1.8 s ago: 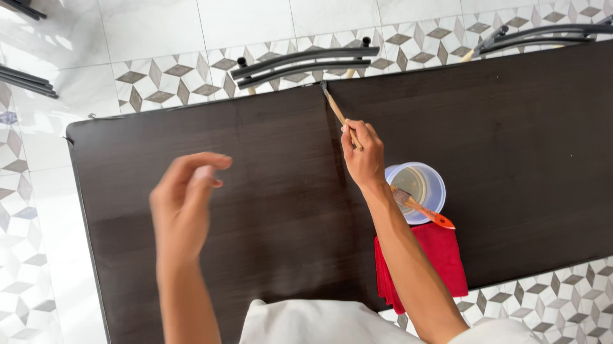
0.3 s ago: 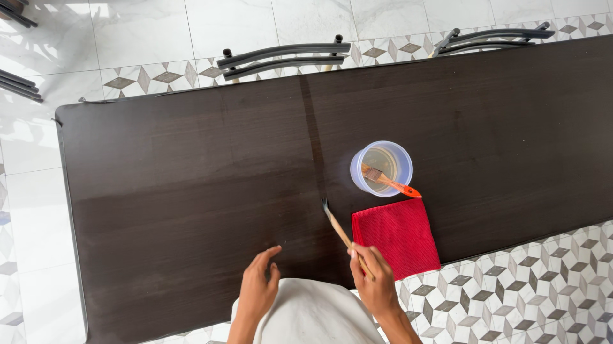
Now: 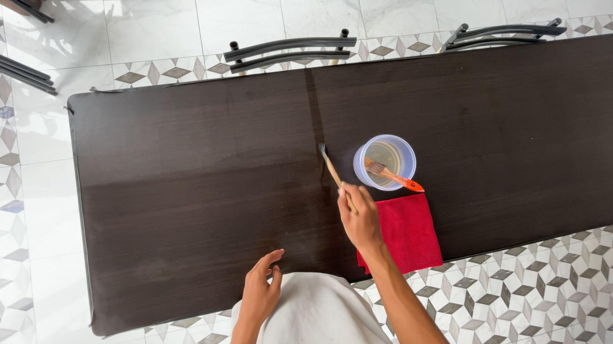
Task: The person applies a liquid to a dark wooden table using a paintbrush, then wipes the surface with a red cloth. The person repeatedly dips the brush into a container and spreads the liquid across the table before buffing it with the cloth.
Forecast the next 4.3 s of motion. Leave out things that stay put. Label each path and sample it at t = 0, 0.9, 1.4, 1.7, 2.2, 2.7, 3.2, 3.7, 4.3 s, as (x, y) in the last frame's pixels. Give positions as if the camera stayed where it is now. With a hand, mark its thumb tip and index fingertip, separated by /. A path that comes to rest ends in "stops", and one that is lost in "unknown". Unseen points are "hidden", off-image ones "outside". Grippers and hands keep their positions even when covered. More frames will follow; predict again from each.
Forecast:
long wooden-handled paintbrush: (337, 180) (365, 320) (374, 334) (355, 262) (349, 251) (370, 332) (389, 340) (428, 186) (411, 173)
left hand: (276, 267)/(282, 252) (328, 327)/(333, 321) (328, 332)/(330, 324) (324, 325)/(325, 314) (313, 321)/(308, 301) (310, 323)/(307, 304) (298, 342)/(298, 322) (301, 328)/(301, 313) (302, 303)/(304, 294)
right hand: (341, 192)/(342, 186) (370, 339)/(373, 329) outside/(381, 341) (361, 283)/(363, 272) (353, 266)/(355, 258) outside/(378, 340) outside (442, 192)/(438, 190) (411, 187)/(411, 192)

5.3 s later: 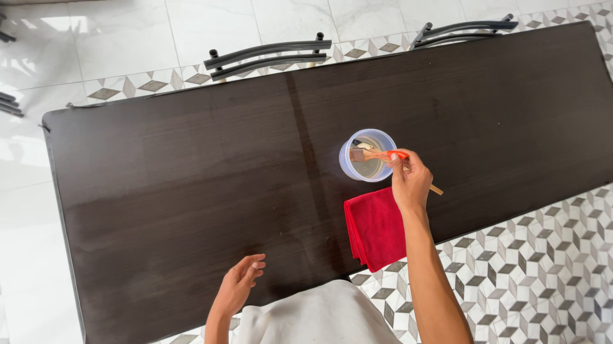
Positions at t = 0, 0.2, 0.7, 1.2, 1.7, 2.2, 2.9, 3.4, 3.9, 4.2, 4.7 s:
orange-handled paintbrush: (377, 155) (377, 153) (377, 150) (383, 138) (300, 86) (267, 76) (257, 85) (263, 90) (226, 103) (295, 92) (241, 110)
left hand: (256, 262)/(263, 257) (239, 253)/(247, 250) (212, 224)/(222, 219) (193, 192)/(190, 174) (201, 162)/(177, 142) (205, 162)/(178, 145) stops
right hand: (395, 156)/(394, 152) (397, 152)/(396, 152) (400, 154)/(397, 153) (412, 149)/(411, 145) (319, 94)/(320, 88) (273, 85)/(274, 74) (273, 92)/(275, 86) (272, 104)/(273, 92) (241, 112)/(242, 104) (310, 102)/(313, 94) (250, 125)/(251, 113)

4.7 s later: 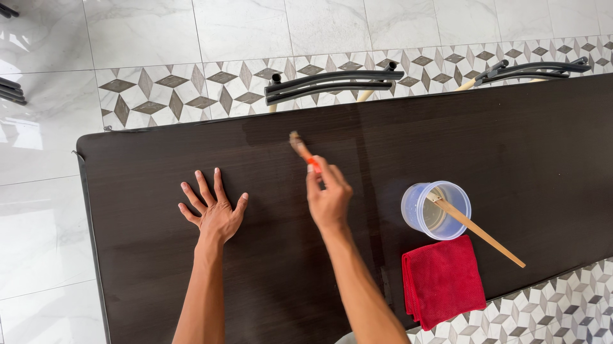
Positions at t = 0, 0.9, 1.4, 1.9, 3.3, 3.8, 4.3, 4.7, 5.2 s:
orange-handled paintbrush: (306, 154) (365, 162) (266, 183) (365, 174) (374, 200) (290, 219) (373, 210) (318, 226) (335, 222)
left hand: (248, 196)/(217, 172) (246, 194)/(215, 170) (244, 195)/(213, 170) (243, 192)/(215, 169) (241, 202)/(214, 167) (236, 202)/(213, 166) (232, 200)/(212, 171) (231, 275)/(240, 261) (256, 320)/outside
right hand: (311, 168)/(314, 156) (373, 174)/(376, 163) (272, 197)/(274, 184) (376, 186)/(378, 177) (380, 215)/(385, 205) (296, 235)/(299, 222) (385, 224)/(390, 215) (327, 241)/(330, 229) (349, 236)/(351, 226)

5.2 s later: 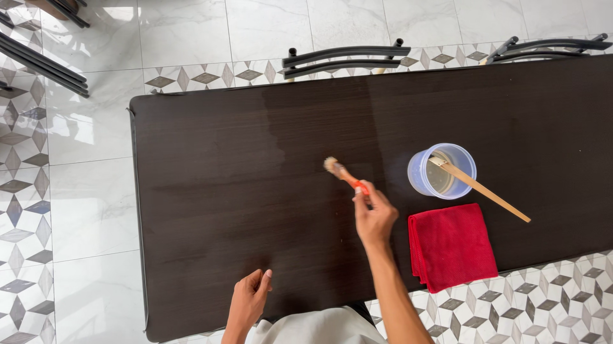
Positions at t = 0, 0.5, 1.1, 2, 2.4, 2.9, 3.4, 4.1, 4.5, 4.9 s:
orange-handled paintbrush: (347, 176) (357, 191) (350, 200) (306, 231) (379, 224) (334, 239) (359, 237) (318, 263) (377, 259) (379, 271)
left hand: (270, 269)/(262, 293) (294, 310)/(290, 329) (286, 327)/(292, 326) (267, 326)/(270, 316) (267, 320)/(271, 311) (261, 317)/(265, 313) (263, 317)/(267, 301) (292, 321)/(287, 300) (301, 322)/(292, 298) (307, 323)/(295, 297)
right hand: (360, 189)/(361, 180) (362, 206)/(365, 195) (362, 211)/(363, 202) (313, 244)/(315, 231) (389, 236)/(391, 227) (339, 256)/(342, 244) (369, 253)/(372, 243) (325, 276)/(327, 264) (386, 273)/(390, 263) (383, 288)/(387, 276)

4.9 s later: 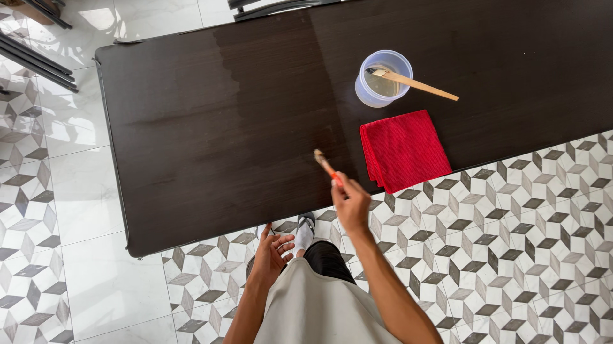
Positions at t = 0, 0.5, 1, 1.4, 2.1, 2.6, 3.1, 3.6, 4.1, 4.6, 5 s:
orange-handled paintbrush: (329, 168) (295, 185) (354, 178) (288, 201) (368, 189) (296, 216) (371, 196) (325, 215) (348, 205) (347, 176) (332, 107)
left hand: (277, 237)/(269, 224) (278, 237)/(269, 223) (282, 232)/(273, 219) (283, 233)/(274, 221) (285, 232)/(276, 217) (284, 238)/(277, 219) (282, 234)/(271, 216) (270, 234)/(260, 219) (263, 234)/(276, 237) (263, 223)/(274, 230) (277, 216)/(290, 221)
right hand: (334, 184)/(337, 172) (305, 195)/(306, 184) (361, 191)/(364, 180) (296, 213)/(296, 200) (378, 204)/(378, 193) (306, 227)/(305, 215) (384, 209)/(385, 199) (337, 228)/(337, 215) (364, 213)/(365, 204) (359, 173)/(356, 163) (341, 103)/(337, 96)

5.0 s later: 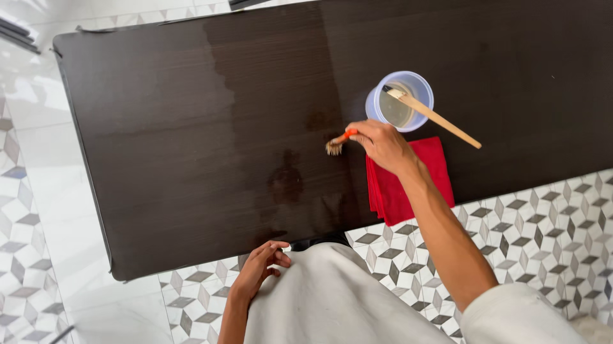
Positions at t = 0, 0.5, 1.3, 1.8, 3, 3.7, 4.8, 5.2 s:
orange-handled paintbrush: (342, 139) (321, 30) (336, 120) (339, 161) (281, 162) (268, 234) (255, 222) (231, 166)
left hand: (273, 244)/(287, 248) (272, 257)/(286, 258) (274, 253)/(288, 255) (281, 260)/(295, 267) (254, 271)/(265, 267) (188, 254)/(200, 249) (171, 255)/(183, 249) (173, 280)/(184, 272)
right hand: (353, 136)/(349, 127) (331, 27)/(330, 20) (350, 130)/(346, 120) (350, 160)/(345, 152) (297, 172)/(288, 163) (279, 232)/(277, 221) (265, 222)/(263, 214) (242, 169)/(236, 163)

